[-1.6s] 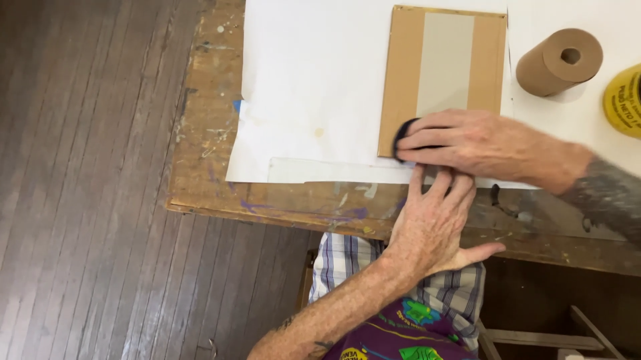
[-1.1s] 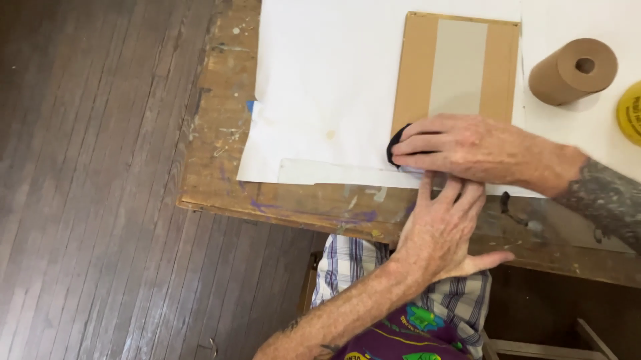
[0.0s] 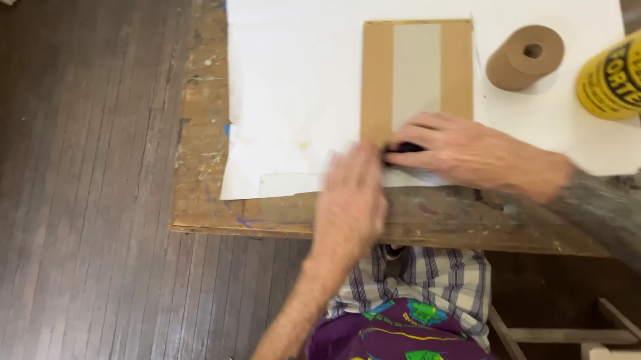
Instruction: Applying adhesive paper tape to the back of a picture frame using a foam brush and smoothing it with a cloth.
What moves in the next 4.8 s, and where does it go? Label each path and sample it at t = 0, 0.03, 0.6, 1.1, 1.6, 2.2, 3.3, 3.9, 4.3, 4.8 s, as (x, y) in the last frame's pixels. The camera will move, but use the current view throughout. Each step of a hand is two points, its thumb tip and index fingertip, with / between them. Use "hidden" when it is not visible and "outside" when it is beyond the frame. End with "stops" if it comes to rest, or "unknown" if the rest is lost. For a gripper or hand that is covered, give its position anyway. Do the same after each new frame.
black cloth: (403, 151) (392, 152) (476, 155) (477, 152) (479, 155) (477, 153) (402, 135) (368, 126) (369, 124) (368, 147)
left hand: (388, 191)/(385, 156) (381, 187)/(374, 147) (371, 187)/(367, 144) (456, 206)/(440, 165) (483, 219)/(452, 162) (487, 219)/(454, 162) (484, 232)/(443, 181) (488, 240)/(441, 174) (491, 245)/(443, 167) (491, 247)/(443, 167)
right hand: (426, 159)/(391, 154) (417, 158)/(381, 152) (505, 171)/(463, 160) (485, 176)/(465, 152) (497, 180)/(468, 153) (499, 176)/(476, 146) (444, 150)/(396, 141) (405, 138)/(371, 138) (405, 142)/(371, 142) (400, 152)/(370, 149)

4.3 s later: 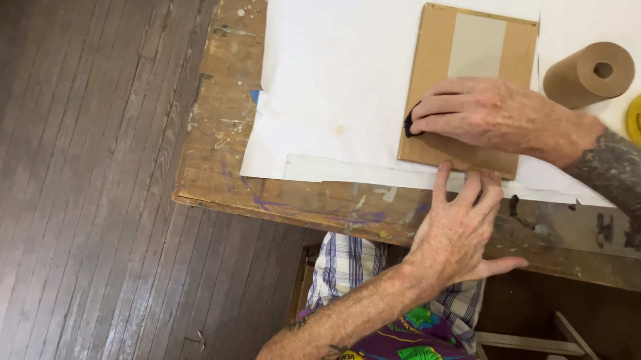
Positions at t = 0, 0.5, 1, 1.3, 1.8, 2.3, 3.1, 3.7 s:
black cloth: (413, 121) (406, 145) (410, 134) (412, 116) (428, 115) (419, 139) (469, 160) (413, 158)
left hand: (529, 269)/(489, 181) (529, 271)/(489, 180) (530, 267)/(492, 180) (533, 269)/(491, 181) (533, 264)/(490, 184) (531, 264)/(492, 178) (503, 240)/(475, 185) (404, 159)/(422, 108)
right hand: (446, 147)/(412, 141) (439, 156)/(410, 148) (443, 153)/(413, 145) (444, 137)/(418, 125) (403, 127)/(426, 120) (423, 151)/(406, 146) (497, 166)/(457, 164) (422, 164)/(405, 155)

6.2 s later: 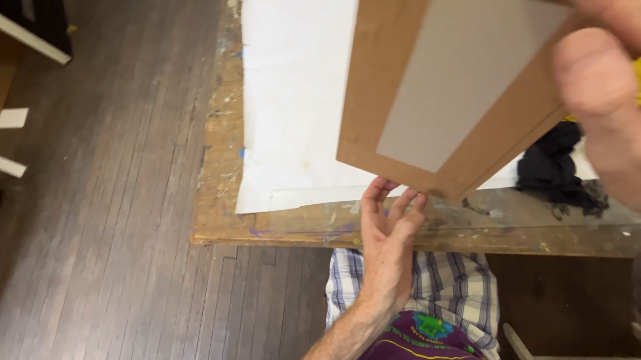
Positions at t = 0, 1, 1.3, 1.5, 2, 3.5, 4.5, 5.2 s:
picture frame with brown taped back: (461, 75) (396, 111) (397, 99) (405, 112) (405, 106) stops
black cloth: (554, 165) (554, 165) (554, 165) (554, 165) (452, 102) (372, 67) (378, 74) (443, 115)
left hand: (418, 213)/(389, 176) (330, 60)/(337, 61) (382, 15)/(389, 38) (405, 27)/(407, 52) (362, 129)/(356, 90) (368, 178)/(357, 92) (368, 176)/(358, 92) (372, 169)/(356, 91)
right hand: (576, 32)/(536, 41) (432, 192)/(435, 159) (429, 180)/(404, 157) (445, 184)/(433, 161) (446, 94)/(442, 72) (370, 71)/(368, 67) (366, 72)/(366, 67) (433, 118)/(421, 99)

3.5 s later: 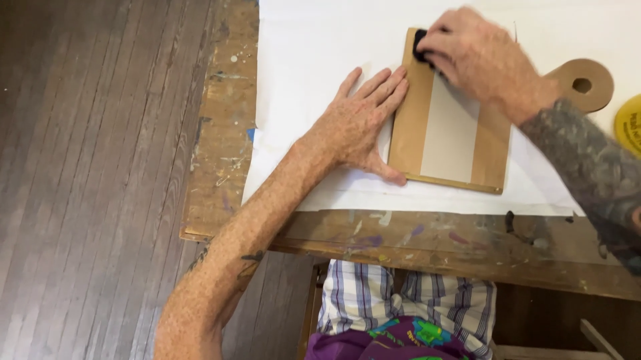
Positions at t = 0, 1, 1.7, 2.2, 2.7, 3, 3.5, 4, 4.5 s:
black cloth: (426, 50) (431, 60) (501, 126) (565, 160) (621, 167) stops
roll of brown paper tape: (578, 87) (578, 87) (578, 87) (578, 87) (578, 87) (578, 87) (632, 189) (494, 183) (484, 147)
left hand: (404, 188)/(407, 81) (404, 186)/(408, 81) (412, 179)/(408, 80) (438, 184)/(462, 134) (514, 193)/(527, 166) (557, 144)/(633, 66) outside (485, 207)/(478, 153) (402, 159)/(401, 147)
right hand: (428, 57)/(426, 50) (423, 56)/(423, 50) (502, 132)/(488, 105) (588, 189)/(587, 159) outside outside (584, 241)/outside (480, 218)/(489, 160) (476, 182)/(480, 126)

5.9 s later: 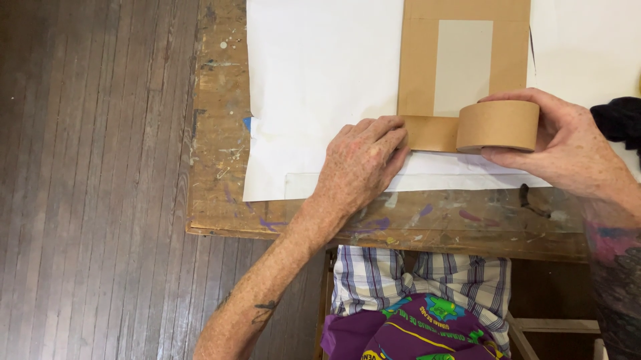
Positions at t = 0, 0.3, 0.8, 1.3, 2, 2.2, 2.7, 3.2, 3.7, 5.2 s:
roll of brown paper tape: (498, 127) (497, 127) (507, 126) (507, 127) (517, 131) (561, 130) (570, 134) (571, 133) (568, 134) (565, 130)
left hand: (404, 142)/(401, 138) (405, 144)/(401, 136) (404, 142)/(399, 138) (402, 142)/(400, 136) (404, 143)/(399, 137) (405, 145)/(399, 138) (403, 144)/(399, 138) (401, 142)/(396, 139) (404, 143)/(397, 139) (423, 123)/(397, 124)
right hand: (485, 158)/(488, 108) (486, 158)/(488, 108) (501, 159)/(510, 113) (503, 161)/(511, 114) (517, 165)/(521, 116) (556, 166)/(566, 116) (565, 166)/(573, 112) (563, 166)/(573, 106) (563, 167)/(571, 112) (555, 164)/(552, 102)

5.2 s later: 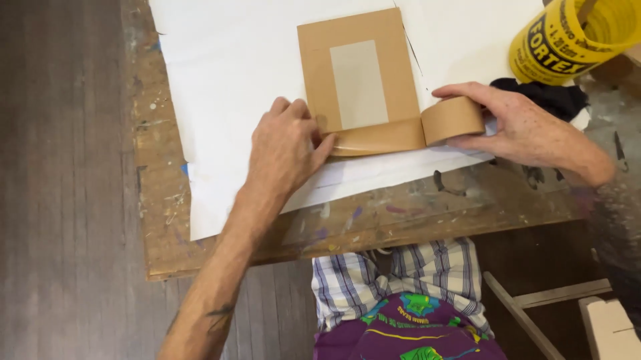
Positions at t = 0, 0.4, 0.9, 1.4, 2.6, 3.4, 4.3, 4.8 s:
roll of brown paper tape: (452, 120) (478, 120) (487, 109) (494, 110) stops
left hand: (335, 139)/(316, 144) (413, 134)/(405, 123) (446, 176)/(434, 136) (521, 205)/(508, 152) (505, 141)/(493, 124) (506, 140)/(499, 137) (509, 156)/(505, 145) (500, 149)/(498, 139)
right hand: (452, 150)/(435, 99) (473, 139)/(471, 85) (496, 108)/(492, 66) (547, 171)/(533, 140) (516, 138)/(518, 128) (525, 138)/(524, 129) (529, 144)/(534, 137) (521, 143)/(520, 134)

